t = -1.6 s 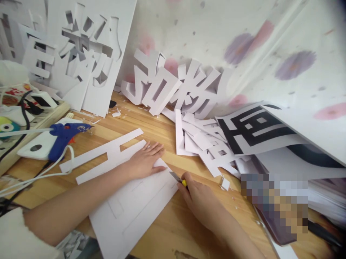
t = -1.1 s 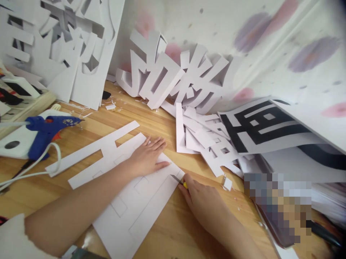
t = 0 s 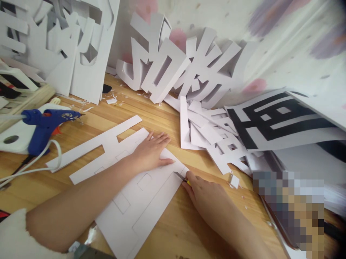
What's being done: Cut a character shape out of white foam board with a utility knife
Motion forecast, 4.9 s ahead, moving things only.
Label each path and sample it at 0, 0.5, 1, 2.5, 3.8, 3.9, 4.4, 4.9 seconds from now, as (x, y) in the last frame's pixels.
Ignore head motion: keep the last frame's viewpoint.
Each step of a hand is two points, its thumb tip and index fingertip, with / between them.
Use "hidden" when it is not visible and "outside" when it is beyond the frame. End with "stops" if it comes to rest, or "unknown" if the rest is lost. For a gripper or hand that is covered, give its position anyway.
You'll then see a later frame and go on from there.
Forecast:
yellow and black utility knife: (188, 182) (187, 179) (188, 182) (196, 190) (187, 180) (187, 180) (195, 188) (214, 199)
right hand: (185, 184)/(189, 185) (193, 181)/(195, 186) (193, 185)/(194, 188) (196, 192)/(197, 195) (186, 181)/(189, 185) (186, 181)/(190, 186) (200, 190)/(199, 193) (209, 199)/(211, 204)

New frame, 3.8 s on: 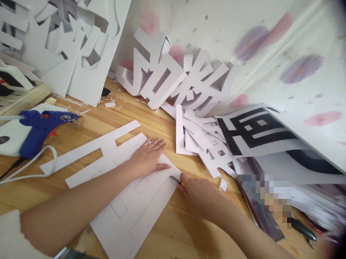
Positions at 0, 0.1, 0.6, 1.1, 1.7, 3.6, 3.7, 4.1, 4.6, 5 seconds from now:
white foam board with traced character: (129, 189) (128, 189) (128, 190) (128, 191) (124, 185) (134, 175) stops
yellow and black utility knife: (182, 183) (182, 184) (189, 191) (206, 201) (194, 177) (163, 221) (163, 220) (165, 223) (167, 226) (170, 228)
right hand: (181, 185)/(184, 189) (181, 184)/(185, 189) (194, 193)/(192, 196) (201, 201)/(204, 206) (188, 179)/(189, 182) (157, 231)/(161, 226) (159, 230)/(161, 228) (167, 235)/(166, 216) (170, 235)/(168, 215) (174, 232)/(173, 233)

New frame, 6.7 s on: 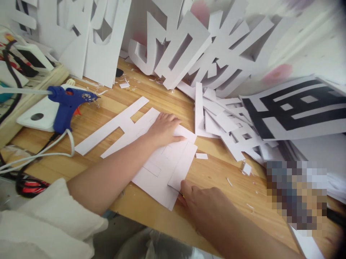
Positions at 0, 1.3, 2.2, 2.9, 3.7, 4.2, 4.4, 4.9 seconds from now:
white foam board with traced character: (151, 153) (148, 162) (164, 154) (169, 145) stops
yellow and black utility knife: (183, 195) (228, 171) (217, 167) (155, 162) stops
left hand: (185, 139)/(182, 123) (186, 155)/(195, 141) (186, 156)/(188, 135) (162, 132)/(166, 123) (165, 134)/(167, 123) stops
right hand: (199, 208)/(189, 205) (222, 168)/(225, 176) (210, 166)/(212, 173) (156, 162)/(159, 165) (157, 164)/(159, 168) (171, 171)/(159, 170) (159, 163)/(160, 168) (156, 164)/(160, 167)

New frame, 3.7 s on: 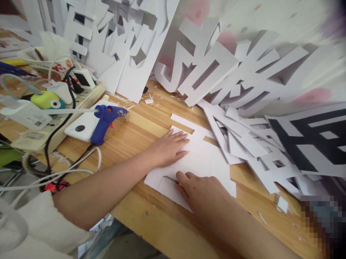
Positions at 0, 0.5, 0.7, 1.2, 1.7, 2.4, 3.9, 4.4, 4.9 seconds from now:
yellow and black utility knife: (178, 183) (178, 183) (177, 181) (178, 181) (180, 183) (183, 186) (194, 191) (198, 194) (202, 196)
right hand: (182, 185)/(184, 190) (198, 196)/(185, 193) (185, 184)/(185, 191) (180, 185)/(184, 189) (186, 186)/(188, 188) (190, 191)/(191, 191) (219, 200)/(200, 197) (224, 206)/(205, 200) (226, 205)/(210, 202)

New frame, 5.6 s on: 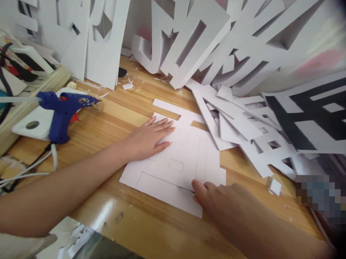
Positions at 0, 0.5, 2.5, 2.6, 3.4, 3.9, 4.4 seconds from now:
yellow and black utility knife: (194, 192) (200, 195) (218, 201) (220, 201) (159, 179) (159, 178) (157, 176)
right hand: (222, 206)/(201, 201) (229, 209)/(209, 206) (225, 213)/(225, 210) (229, 208)/(231, 210) (163, 180)/(165, 184) (164, 180)/(165, 184) (168, 182)/(163, 185)

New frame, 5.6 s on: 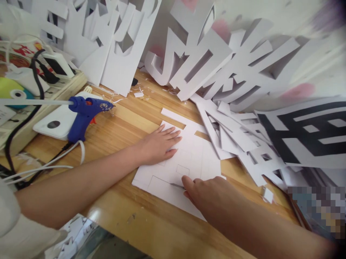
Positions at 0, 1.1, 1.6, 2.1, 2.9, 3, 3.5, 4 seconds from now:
yellow and black utility knife: (184, 188) hidden (220, 206) (224, 205) (217, 203) (216, 203) (224, 193) (167, 180)

